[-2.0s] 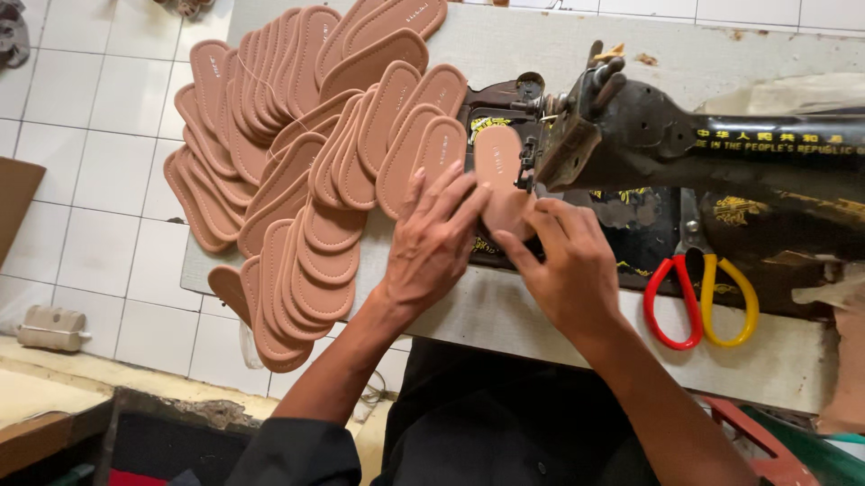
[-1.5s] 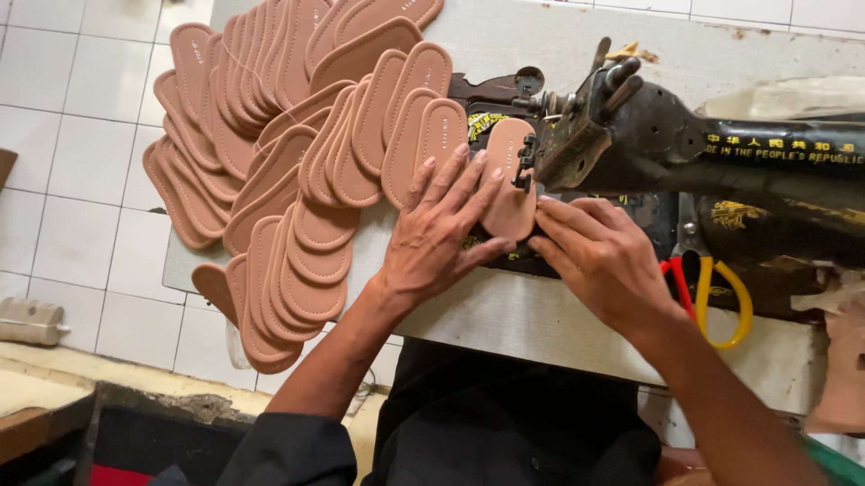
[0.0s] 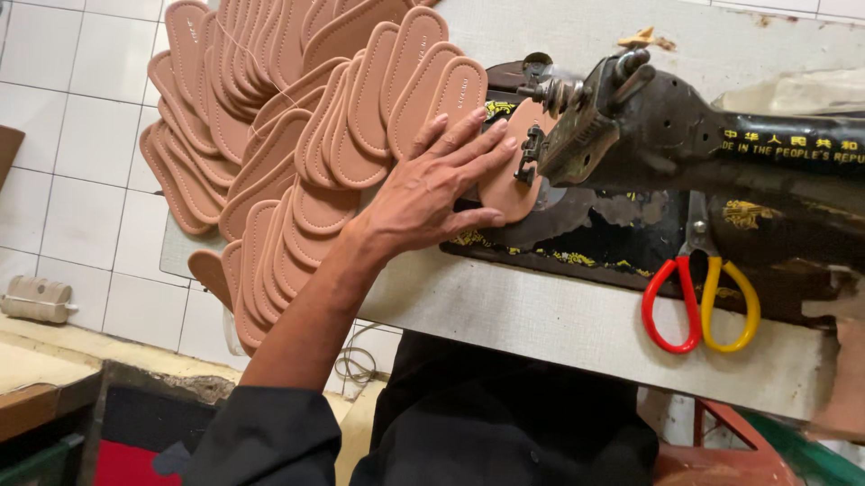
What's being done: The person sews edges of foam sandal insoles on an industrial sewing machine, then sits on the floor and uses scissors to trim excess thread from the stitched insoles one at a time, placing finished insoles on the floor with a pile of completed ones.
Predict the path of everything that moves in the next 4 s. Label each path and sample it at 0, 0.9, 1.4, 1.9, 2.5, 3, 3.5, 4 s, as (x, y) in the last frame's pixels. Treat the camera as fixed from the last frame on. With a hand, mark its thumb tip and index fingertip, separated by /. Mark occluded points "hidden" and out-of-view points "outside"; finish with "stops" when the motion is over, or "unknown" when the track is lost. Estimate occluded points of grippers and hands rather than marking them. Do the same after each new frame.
single tan foam insole: (514, 165) (515, 165) (517, 133) (492, 149) (492, 187) (512, 189) (512, 179) (514, 176)
left hand: (503, 226)/(510, 144) (487, 131)/(548, 118) (478, 119)/(537, 79) (445, 143)/(455, 118) (462, 220)/(465, 207) (516, 259)/(508, 231) (484, 149)/(504, 112) (462, 145)/(522, 127)
right hand: (686, 321)/(686, 291) (573, 222)/(546, 191) (571, 220)/(548, 188) stops

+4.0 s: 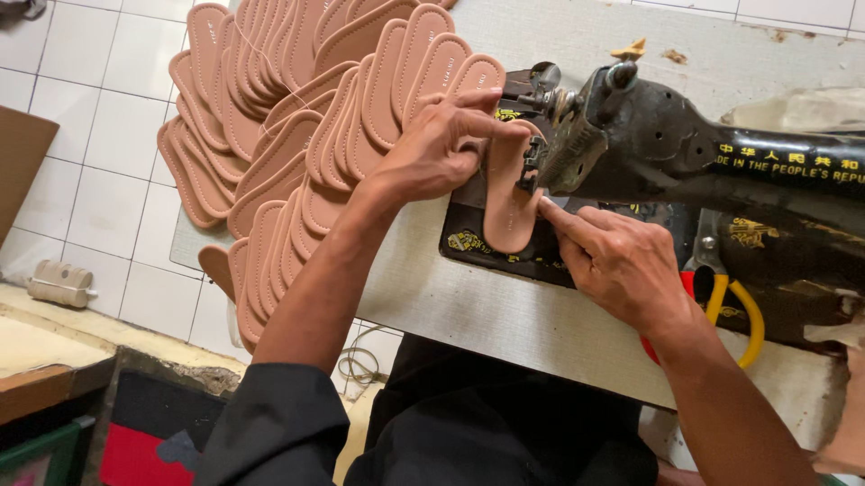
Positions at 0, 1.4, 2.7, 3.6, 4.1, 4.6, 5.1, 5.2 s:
single tan foam insole: (511, 188) (498, 139) (509, 195) (515, 143) (507, 144) (503, 161) (443, 234) (441, 233)
left hand: (460, 154)/(521, 138) (477, 108)/(489, 99) (507, 264)/(507, 236) (496, 232)/(496, 193) (521, 232)/(503, 147) (540, 229)/(516, 132) (471, 282)/(466, 207) (473, 282)/(467, 206)
right hand: (564, 231)/(540, 200) (561, 229)/(540, 194) (563, 230)/(541, 201) (562, 233)/(543, 202) (586, 113)/(590, 98) (671, 340)/(688, 317) (661, 336)/(692, 308) (659, 335)/(692, 305)

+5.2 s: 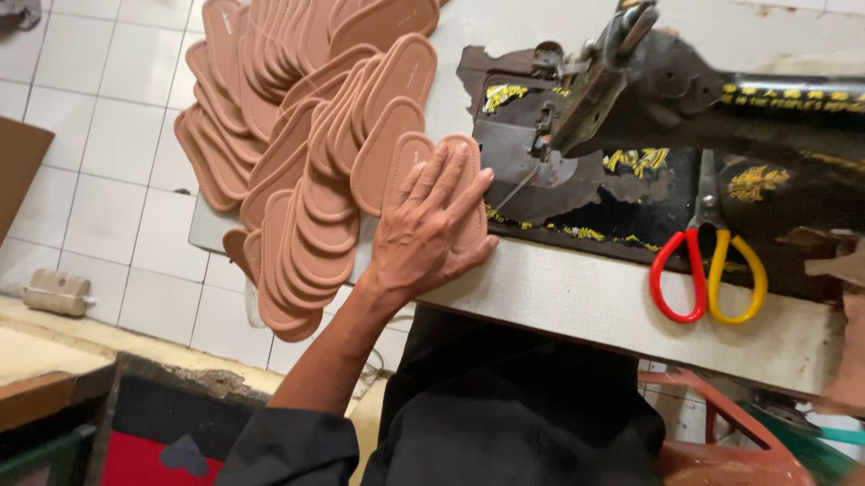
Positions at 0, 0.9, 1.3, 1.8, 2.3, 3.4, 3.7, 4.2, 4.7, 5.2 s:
red and yellow scissors: (707, 232) (698, 252) (594, 366) (557, 340) (516, 301) (508, 314) (530, 312) (465, 101) outside outside
single tan foam insole: (462, 197) (484, 198) (479, 196) (482, 201) (464, 164) (475, 151) (409, 138) (460, 145) hidden hidden
bunch of tan foam insoles: (311, 138) (311, 138) (311, 138) (311, 138) (311, 138) (311, 138) (311, 138) (341, 111) (400, 72) (361, 57)
left hand: (494, 243)/(487, 169) (488, 174)/(482, 183) (458, 174)/(458, 177) (464, 216)/(466, 194) (473, 218)/(453, 212) (432, 204)/(424, 192) (376, 196)/(366, 176) (252, 96)/(151, 90) (355, 25)/(302, 16) outside
right hand: (674, 281)/(703, 251) (693, 297)/(738, 257) (604, 366)/(587, 358) (601, 319)/(547, 362) (563, 270)/(507, 323) (564, 251)/(496, 308) (515, 291)/(511, 306) (459, 149)/(494, 131) (442, 47)/(463, 47) outside/(392, 12)

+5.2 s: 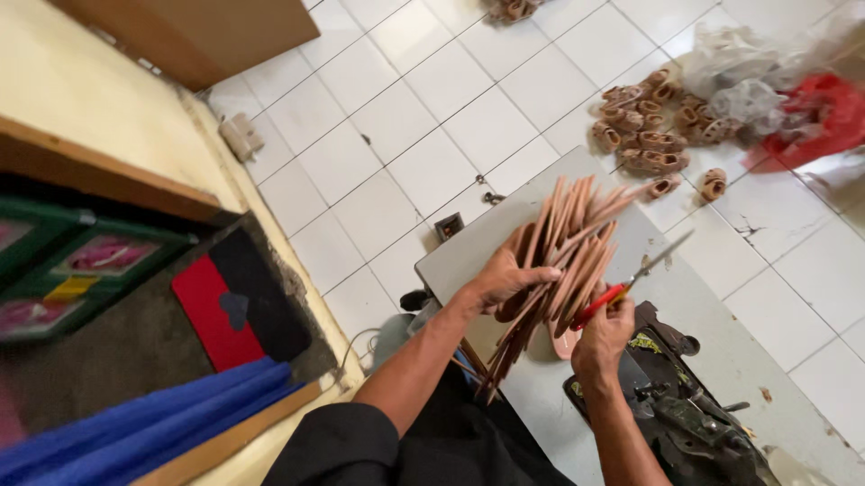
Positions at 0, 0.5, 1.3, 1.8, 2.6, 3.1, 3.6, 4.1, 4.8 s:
red and yellow scissors: (623, 288) (443, 77) outside outside outside outside outside outside hidden
bunch of tan foam insoles: (561, 263) (375, 100) outside outside outside outside outside outside outside
left hand: (557, 274)/(552, 227) (339, 67)/(385, 61) outside outside outside outside outside outside unknown
right hand: (604, 286)/(600, 289) (406, 83)/(430, 92) outside outside outside outside outside outside unknown

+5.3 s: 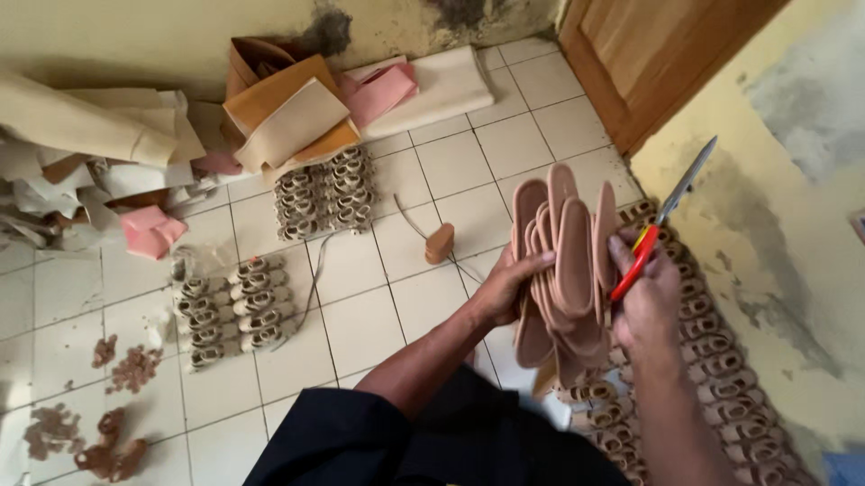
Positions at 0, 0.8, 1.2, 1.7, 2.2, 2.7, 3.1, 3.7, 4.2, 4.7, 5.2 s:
red and yellow scissors: (654, 228) outside outside outside (266, 20) (245, 85) (325, 221) (372, 257) (370, 196) (381, 190) (380, 227)
bunch of tan foam insoles: (562, 270) (463, 80) (409, 82) (374, 108) (318, 179) (337, 269) (354, 282) stops
left hand: (549, 253)/(552, 225) outside outside/(372, 10) (373, 35)/(356, 52) (329, 104)/(310, 120) (347, 206)/(345, 230) (465, 258)/(462, 263) (456, 287)/(455, 290) (441, 284)/(440, 297) (505, 257)/(500, 271) (452, 278)/(447, 290)
right hand: (617, 246)/(622, 239) outside outside (347, 22)/(340, 31) (290, 66)/(276, 70) (229, 114)/(215, 117) (334, 234)/(327, 234) (372, 257)/(365, 257) (367, 194)/(357, 194) (376, 198)/(365, 195) (382, 236)/(374, 233)

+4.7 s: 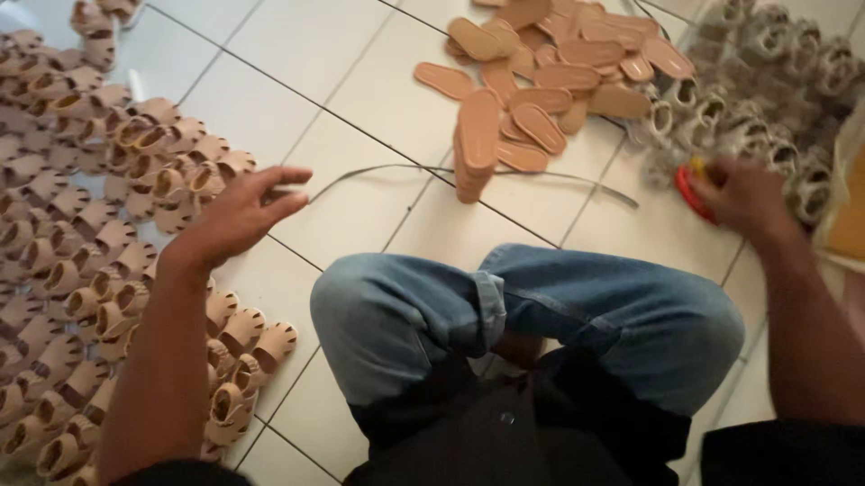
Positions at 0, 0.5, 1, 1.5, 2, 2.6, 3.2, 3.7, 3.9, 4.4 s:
red and yellow scissors: (692, 178) (614, 126) (597, 112) stops
neat stack of tan insoles: (476, 143) (476, 143) (476, 143) (476, 143) (476, 143) (476, 143) (476, 143) (476, 143) (476, 143) (480, 119)
thin dark tying strap: (457, 170) (457, 170) (494, 174) (505, 130) (476, 87) (486, 94) (474, 117) (473, 105) (480, 118) (481, 127)
left hand: (305, 198)/(307, 178) (418, 173)/(413, 151) (425, 184)/(422, 174) (417, 136)/(405, 137) (475, 104)/(465, 106) (491, 89)/(487, 94) (471, 135)/(474, 125) (472, 119)/(473, 125) (460, 128)/(459, 128) (457, 121)/(460, 123)
right hand: (678, 179)/(704, 174) (594, 143)/(612, 141) (543, 183)/(554, 173) (551, 132)/(557, 139) (485, 118)/(480, 105) (472, 119)/(468, 114) (479, 124)/(475, 121) (483, 122)/(476, 108) (504, 129)/(502, 125) (516, 108)/(511, 124)

